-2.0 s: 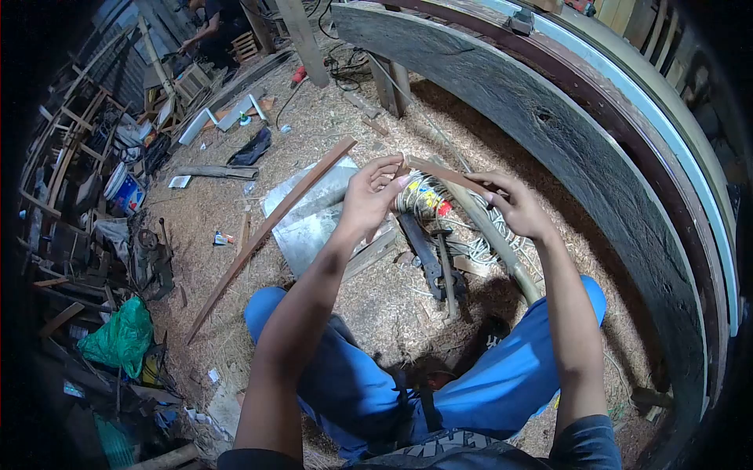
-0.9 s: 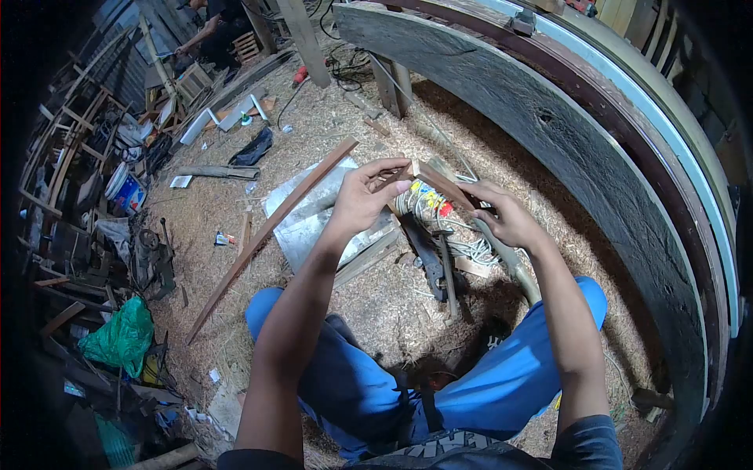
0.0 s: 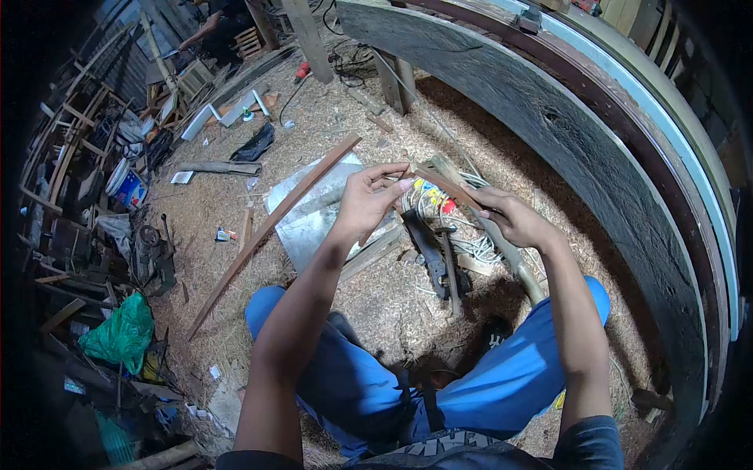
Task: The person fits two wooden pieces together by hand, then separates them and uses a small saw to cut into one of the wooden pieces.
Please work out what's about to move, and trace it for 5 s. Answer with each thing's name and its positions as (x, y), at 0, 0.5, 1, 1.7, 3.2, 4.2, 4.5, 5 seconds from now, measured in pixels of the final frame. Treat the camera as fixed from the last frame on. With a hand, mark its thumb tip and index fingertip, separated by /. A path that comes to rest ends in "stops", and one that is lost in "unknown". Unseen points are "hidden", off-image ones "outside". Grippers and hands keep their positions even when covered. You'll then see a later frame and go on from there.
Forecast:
short flat wooden slat: (448, 188) (451, 187) (448, 182) (450, 183) (401, 190) (391, 184) stops
short wooden slat with notched tip: (397, 179) (399, 177) (397, 174) (398, 175) (364, 210) stops
left hand: (407, 181)/(408, 167) (410, 181)/(410, 163) (406, 179)/(407, 158) (408, 182)/(408, 160) (364, 201)/(363, 183) (360, 198)/(359, 177) stops
right hand: (485, 210)/(462, 183) (491, 211)/(465, 180) (484, 207)/(464, 175) (485, 206)/(463, 175) (457, 194)/(422, 179) (448, 180)/(408, 172) stops

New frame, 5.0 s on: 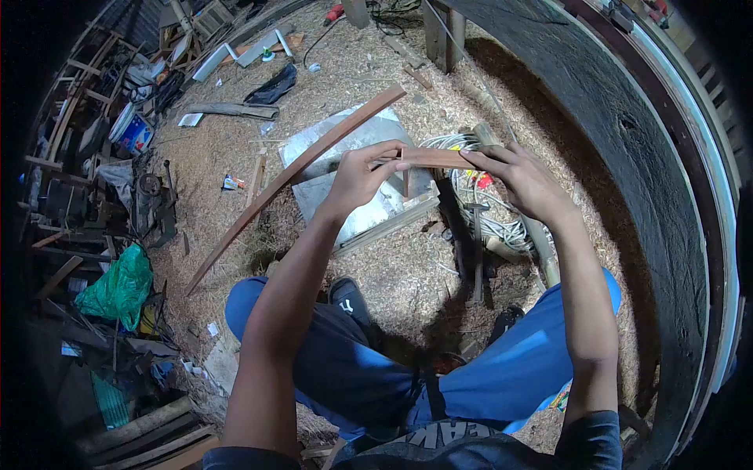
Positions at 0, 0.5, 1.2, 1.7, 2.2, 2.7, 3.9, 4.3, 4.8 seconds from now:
short flat wooden slat: (445, 159) (443, 159) (449, 163) (451, 159) (453, 158) (453, 157) (475, 152) (481, 170) (477, 194)
short wooden slat with notched tip: (405, 177) (403, 177) (403, 178) (403, 178) (403, 177) (404, 177) (395, 154) (382, 165) (351, 194)
right hand: (512, 170)/(469, 150) (504, 172)/(478, 146) (498, 175)/(487, 150) (501, 169)/(488, 144) (504, 173)/(492, 138) (504, 172)/(495, 147) (517, 178)/(512, 157) (513, 188)/(509, 180) (518, 204)/(509, 206)

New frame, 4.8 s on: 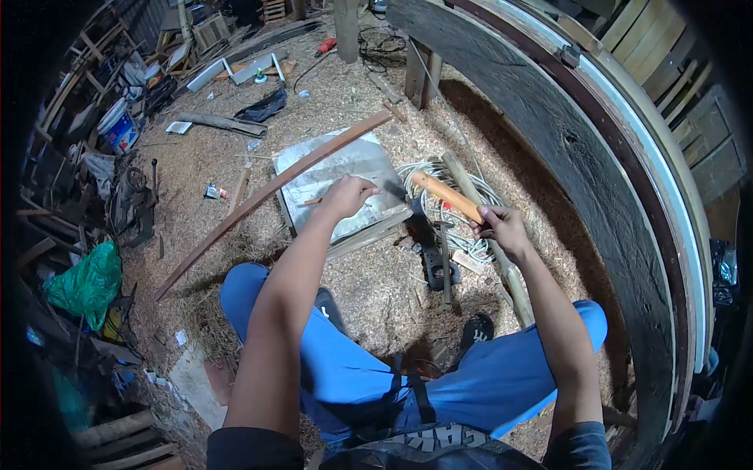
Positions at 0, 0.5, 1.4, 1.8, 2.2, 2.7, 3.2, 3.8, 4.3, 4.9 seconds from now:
short flat wooden slat: (448, 196) (459, 192) (403, 193) (380, 194) stops
short wooden slat with notched tip: (341, 196) (358, 205) (353, 205) (335, 199) (344, 197) (370, 207) (412, 179) (451, 178) (461, 155) (468, 142)
long reddish wooden strip: (266, 190) (266, 190) (266, 190) (266, 190) (266, 190) (266, 190) (272, 187) (281, 198) (295, 174) (312, 160)
left hand: (375, 188)/(373, 184) (379, 199)/(378, 189) (367, 182)/(364, 174) (323, 168)/(320, 171) (332, 165)/(328, 169) (363, 177)/(360, 176) (308, 156)/(313, 168) (301, 173)/(306, 172) (310, 161)/(320, 158) (332, 144)/(340, 143)
right hand: (482, 205)/(474, 208) (488, 210)/(482, 210) (433, 201)/(431, 191) (407, 208)/(405, 193) (406, 206)/(400, 194) (383, 223)/(382, 220) (403, 195)/(405, 192) (447, 179)/(446, 178) (482, 147)/(467, 148) (505, 144)/(501, 141)

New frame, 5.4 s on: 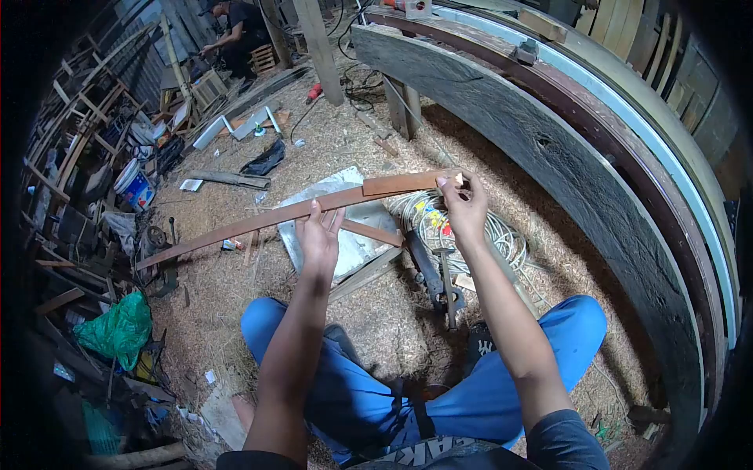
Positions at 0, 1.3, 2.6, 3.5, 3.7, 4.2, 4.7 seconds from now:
long reddish wooden strip: (306, 208) (328, 202) (321, 196) stops
left hand: (315, 197)/(315, 198) (331, 188)/(330, 192) (327, 186)/(320, 189) (328, 189)/(320, 186) (329, 188)/(322, 187) (327, 189)/(318, 187) (322, 190)/(316, 188)
right hand: (444, 179)/(454, 169) (460, 160)/(458, 173) (465, 159)/(460, 167) (468, 164)/(461, 164) stops

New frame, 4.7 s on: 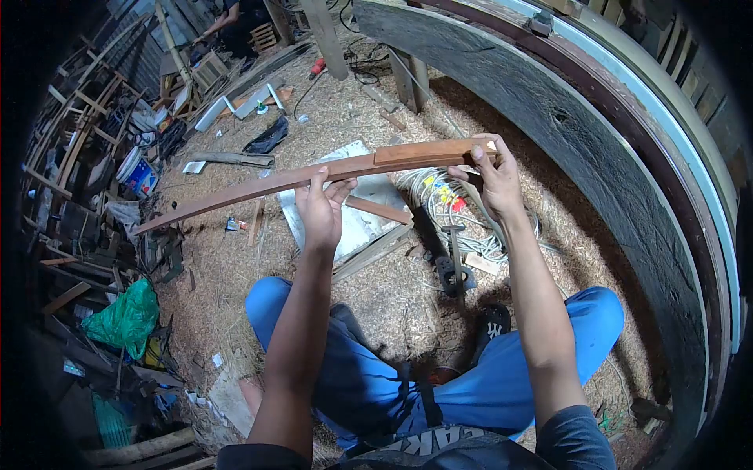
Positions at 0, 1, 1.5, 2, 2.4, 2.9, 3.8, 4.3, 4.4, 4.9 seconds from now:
short wooden slat with notched tip: (431, 149) (430, 151) (429, 155) (430, 160) (434, 161) (427, 180) (412, 201) stops
long reddish wooden strip: (313, 174) (311, 175) (308, 176) (302, 174) (304, 174) (302, 197) (318, 232) stops
left hand: (322, 167)/(316, 164) (322, 166)/(319, 164) (322, 165)/(320, 165) (318, 163)/(319, 162) (321, 165)/(327, 164) (326, 188)/(335, 189) (355, 219)/(346, 208) (371, 218)/(381, 193) stops
right hand: (476, 140)/(472, 137) (475, 142)/(470, 142) (473, 147)/(469, 143) (469, 154)/(467, 149) (472, 155)/(470, 149) (457, 173)/(453, 172) (434, 188)/(434, 189) stops

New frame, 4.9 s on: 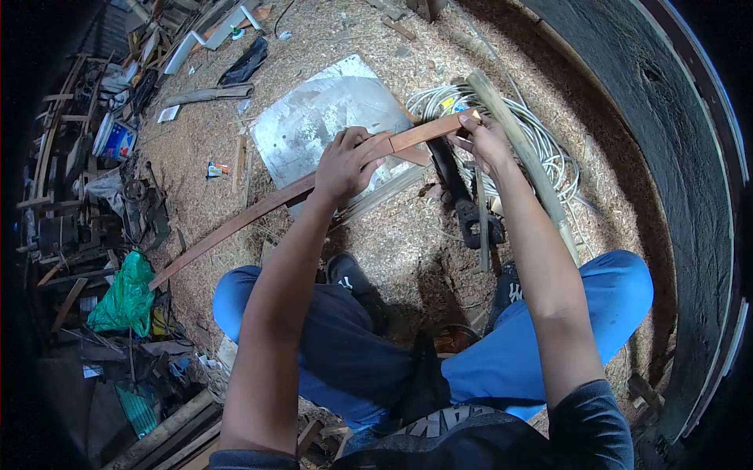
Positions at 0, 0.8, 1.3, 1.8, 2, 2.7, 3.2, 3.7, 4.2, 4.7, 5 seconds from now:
small dark hand saw: (459, 194) (459, 194) (459, 194) (459, 194) (459, 194) (459, 194) (459, 194) (459, 194) (459, 194) (461, 194) (471, 207)
small hammer: (482, 214) (482, 214) (482, 214) (482, 214) (482, 214) (482, 214) (482, 214) (482, 214) (482, 214) (498, 210) (498, 213)
left hand: (380, 160)/(390, 132) (381, 157)/(387, 131) (380, 157)/(386, 132) (380, 157)/(388, 136) (378, 161)/(388, 137) (377, 159)/(379, 142) stops
right hand: (462, 113)/(458, 113) (463, 113)/(460, 112) (463, 112)/(460, 112) (463, 113)/(459, 115) (463, 114)/(459, 116) (464, 114)/(460, 114) (463, 114)/(464, 115) (468, 109)/(463, 112) (471, 203)/(472, 201) (474, 254)/(475, 230) (466, 249)/(474, 235)

